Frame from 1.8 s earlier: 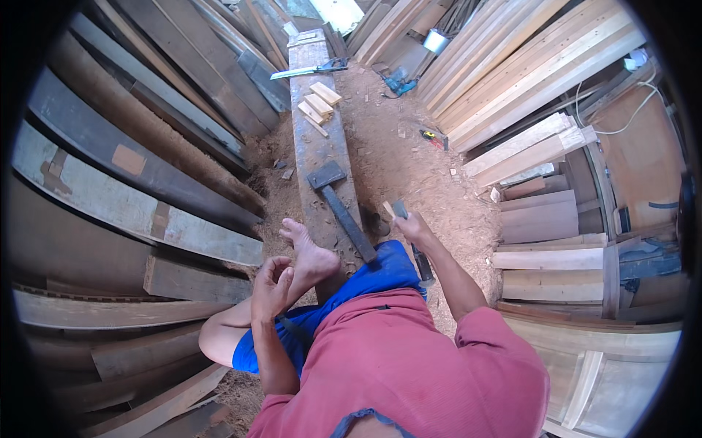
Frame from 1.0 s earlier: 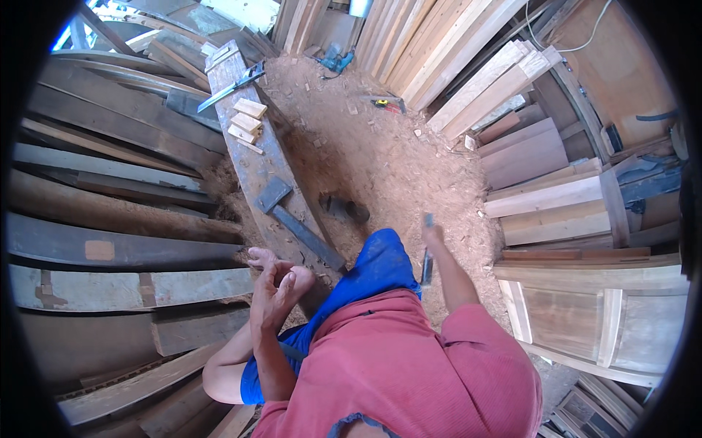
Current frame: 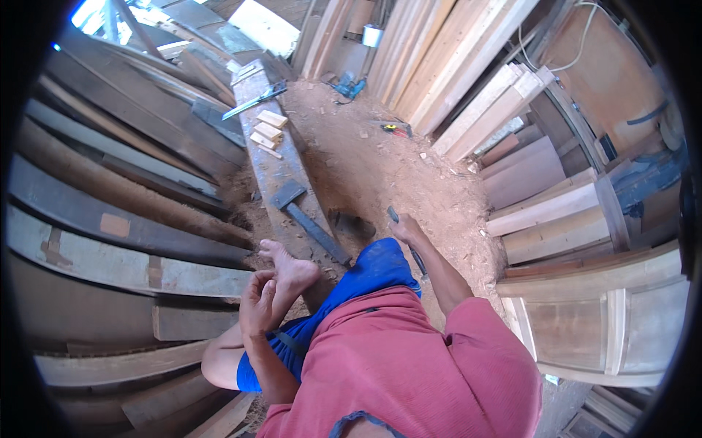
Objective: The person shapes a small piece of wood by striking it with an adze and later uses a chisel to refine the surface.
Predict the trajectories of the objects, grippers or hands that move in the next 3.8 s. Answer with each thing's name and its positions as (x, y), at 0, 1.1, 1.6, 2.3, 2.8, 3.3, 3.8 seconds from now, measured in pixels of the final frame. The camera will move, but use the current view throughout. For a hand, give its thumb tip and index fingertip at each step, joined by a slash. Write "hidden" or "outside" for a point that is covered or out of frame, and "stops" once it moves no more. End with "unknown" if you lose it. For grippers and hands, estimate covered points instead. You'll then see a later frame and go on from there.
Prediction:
dark metal hatchet (adze): (307, 222) (307, 222) (307, 222) (282, 182) (288, 174) (293, 179) (281, 176)
chisel with worn round handle: (408, 241) (363, 207) (358, 208) (336, 206) (360, 216) (361, 219) (355, 220)
left hand: (273, 281)/(273, 275) (218, 354)/(206, 354) (218, 364)/(210, 364) (224, 277)/(237, 275) (297, 210)/(295, 202) (285, 158)/(281, 157) (271, 159)/(264, 161)
right hand: (391, 223)/(397, 226) (324, 206)/(325, 190) (317, 210)/(320, 201) (314, 204)/(325, 188) (317, 217)/(333, 207) (321, 220)/(339, 213) (322, 220)/(342, 213)

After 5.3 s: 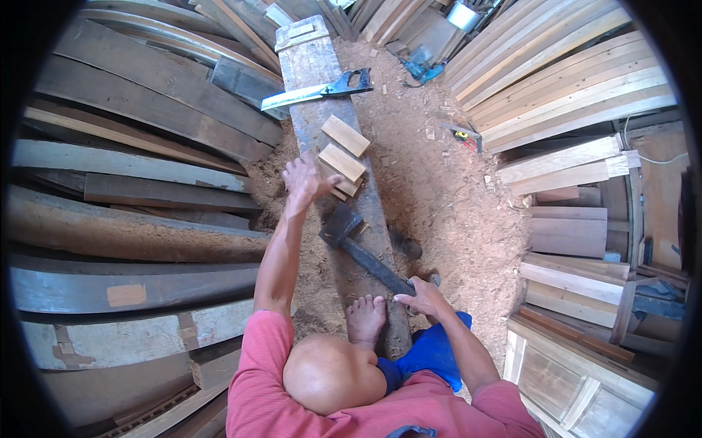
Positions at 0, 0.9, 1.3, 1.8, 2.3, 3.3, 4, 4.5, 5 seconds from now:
dark metal hatchet (adze): (365, 258) (367, 261) (372, 270) (362, 320) (362, 320) (362, 320) (362, 320) (360, 289) (385, 333)
chisel with worn round handle: (431, 296) (430, 299) (440, 294) (413, 302) (433, 310) (437, 308) (410, 296) (319, 260) (334, 273)
small flat wood block: (342, 183) (333, 197) (339, 286) (379, 304) (336, 278) (301, 274) (364, 331) stops
left hand: (337, 181)/(307, 154) (338, 214)/(316, 159) (321, 301)/(327, 222) (340, 283)/(378, 270) (323, 264)/(323, 262) (307, 258)/(280, 249) (393, 311)/(407, 287) (340, 262)/(331, 255) (351, 274)/(342, 257)
right hand: (398, 299)/(413, 287) (397, 298)/(411, 282) (411, 282)/(429, 267) (397, 280)/(393, 282) (422, 279)/(420, 285) (431, 275)/(427, 273) (411, 267)/(408, 251) (380, 271)/(386, 248) (396, 293)/(403, 288)

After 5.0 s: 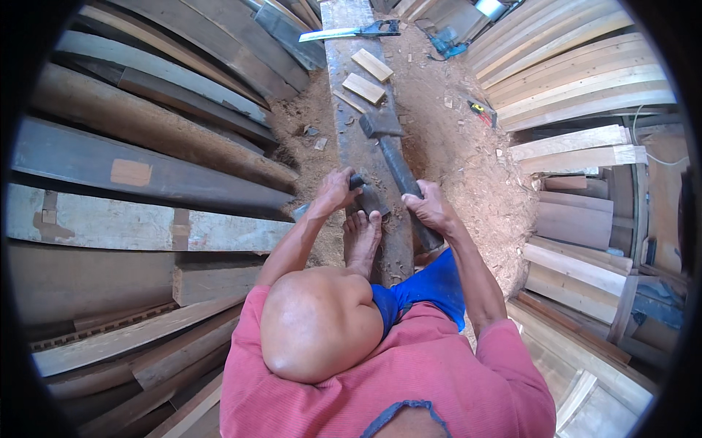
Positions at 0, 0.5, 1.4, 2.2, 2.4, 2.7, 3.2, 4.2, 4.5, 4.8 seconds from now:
dark metal hatchet (adze): (397, 165) (527, 183) (542, 270) (587, 221) (416, 176) (456, 188) (413, 163) (414, 200) (392, 187) (391, 188)
chisel with worn round handle: (342, 188) (349, 169) (353, 156) (360, 175) (359, 175) (358, 179) (365, 176) (353, 192) (349, 188) (338, 181)
left hand: (359, 191)/(352, 175) (363, 175)/(354, 162) (373, 156)/(368, 153) (379, 174)/(374, 167) (380, 173)/(381, 159) (376, 177)/(373, 167) (382, 176)/(380, 166) (356, 203)/(349, 184) (362, 198)/(353, 184) (357, 186)/(349, 174)
right hand: (404, 198)/(411, 199) (477, 185)/(485, 151) (490, 224)/(502, 192) (608, 215)/(605, 148) (407, 183)/(419, 177) (415, 175)/(423, 168) (411, 173)/(414, 163) (394, 185)/(403, 182) (380, 182)/(388, 172) (373, 174)/(377, 175)

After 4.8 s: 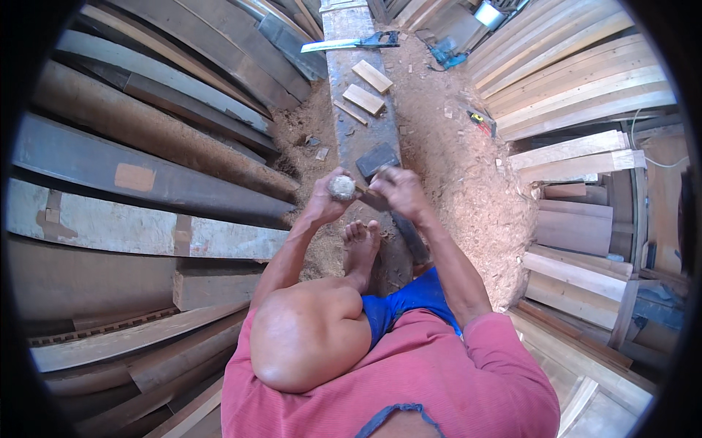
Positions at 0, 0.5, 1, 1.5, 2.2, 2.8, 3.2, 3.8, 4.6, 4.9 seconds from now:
dark metal hatchet (adze): (393, 199) (393, 199) (393, 199) (388, 194) (471, 182) (568, 295) (596, 265) (500, 185) (424, 189) (442, 186)
chisel with worn round handle: (341, 189) (335, 188) (316, 178) (331, 171) (362, 169) (362, 180) (360, 181) (358, 186) (335, 161) (334, 165)
left hand: (359, 195)/(352, 182) (361, 202)/(362, 183) (339, 181)/(334, 165) (352, 170)/(347, 160) (388, 169)/(381, 164) (380, 185)/(377, 179) (377, 184)/(375, 178) (374, 185)/(369, 180) (353, 152)/(344, 152) (357, 158)/(347, 159)
right hand: (376, 183)/(379, 185) (395, 192)/(386, 194) (383, 212)/(389, 211) (388, 210)/(398, 186) (441, 218)/(453, 195) (528, 254)/(547, 219) (623, 265)/(643, 215) (435, 168)/(449, 152) (405, 196)/(406, 176) (419, 190)/(425, 178)

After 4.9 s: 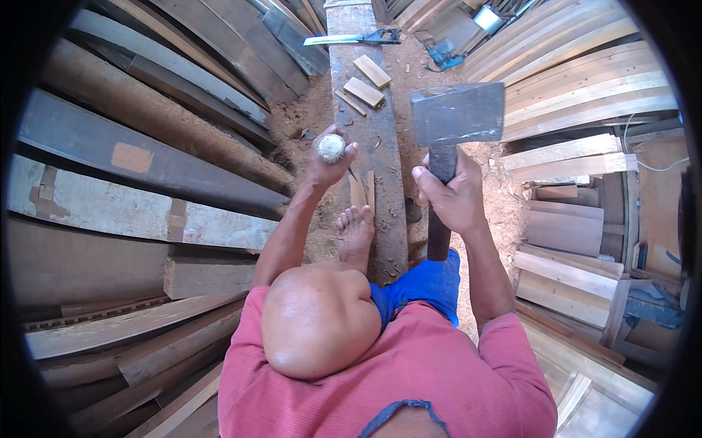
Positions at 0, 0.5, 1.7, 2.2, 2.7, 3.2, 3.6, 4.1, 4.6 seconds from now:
dark metal hatchet (adze): (445, 159) (488, 162) (414, 174) (387, 182) (384, 170) stops
chisel with worn round handle: (332, 151) (342, 160) (314, 154) (345, 192) (344, 194) (344, 194) (357, 197) (345, 180) (354, 187)
split strip of wood: (371, 192) (371, 192) (371, 192) (371, 192) (365, 179) (356, 182) (376, 178) (363, 160) (363, 160)
left hand: (355, 145)/(346, 145) (364, 158)/(355, 156) (336, 143)/(324, 143) (351, 197)/(350, 183) (354, 202)/(346, 189) (353, 203)/(351, 192) (358, 205)/(363, 186) (353, 186)/(351, 172) (357, 192)/(353, 177)
right hand: (418, 170)/(424, 160) (449, 173)/(458, 165) (394, 176)/(402, 170) (382, 176)/(391, 167) (360, 194)/(369, 183) (368, 191)/(378, 181) (384, 189)/(381, 189) (372, 202)/(374, 196) (378, 182)/(386, 174)

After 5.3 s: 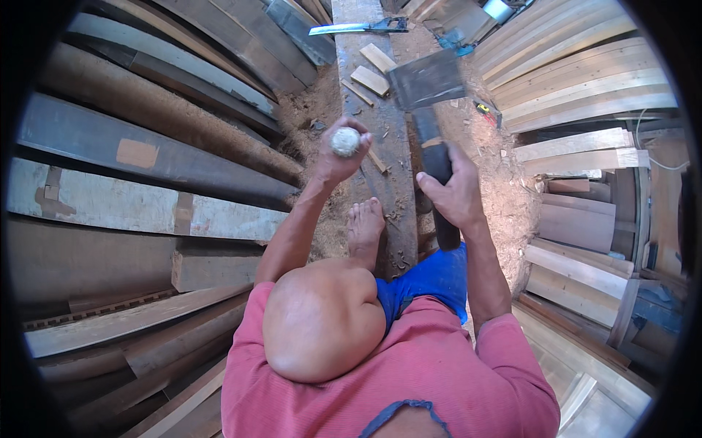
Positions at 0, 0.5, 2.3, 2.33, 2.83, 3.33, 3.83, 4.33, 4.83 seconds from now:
dark metal hatchet (adze): (431, 137) (552, 199) (522, 176) (522, 176) (430, 180) (413, 173) (399, 153) stops
chisel with worn round handle: (346, 143) (371, 155) (367, 159) (369, 159) (374, 178) (342, 159) (348, 185) (364, 189) (349, 176)
small flat wood block: (361, 188) (361, 188) (361, 188) (361, 188) (361, 188) (361, 188) (361, 188) (368, 184) (374, 179)
left hand: (366, 134)/(362, 133) (394, 154)/(389, 150) (388, 155)/(385, 154) (388, 156)/(385, 154) (394, 172)/(393, 158) (355, 158)/(345, 154) (361, 193)/(356, 182) (372, 198)/(369, 193) (367, 178)/(360, 170)
right hand: (424, 176)/(431, 158) (512, 189)/(525, 160) (476, 179)/(482, 160) (475, 180)/(482, 160) (425, 201)/(432, 182) (395, 161)/(404, 155) (390, 184)/(386, 179) (391, 209)/(397, 203) (385, 198)/(387, 192)

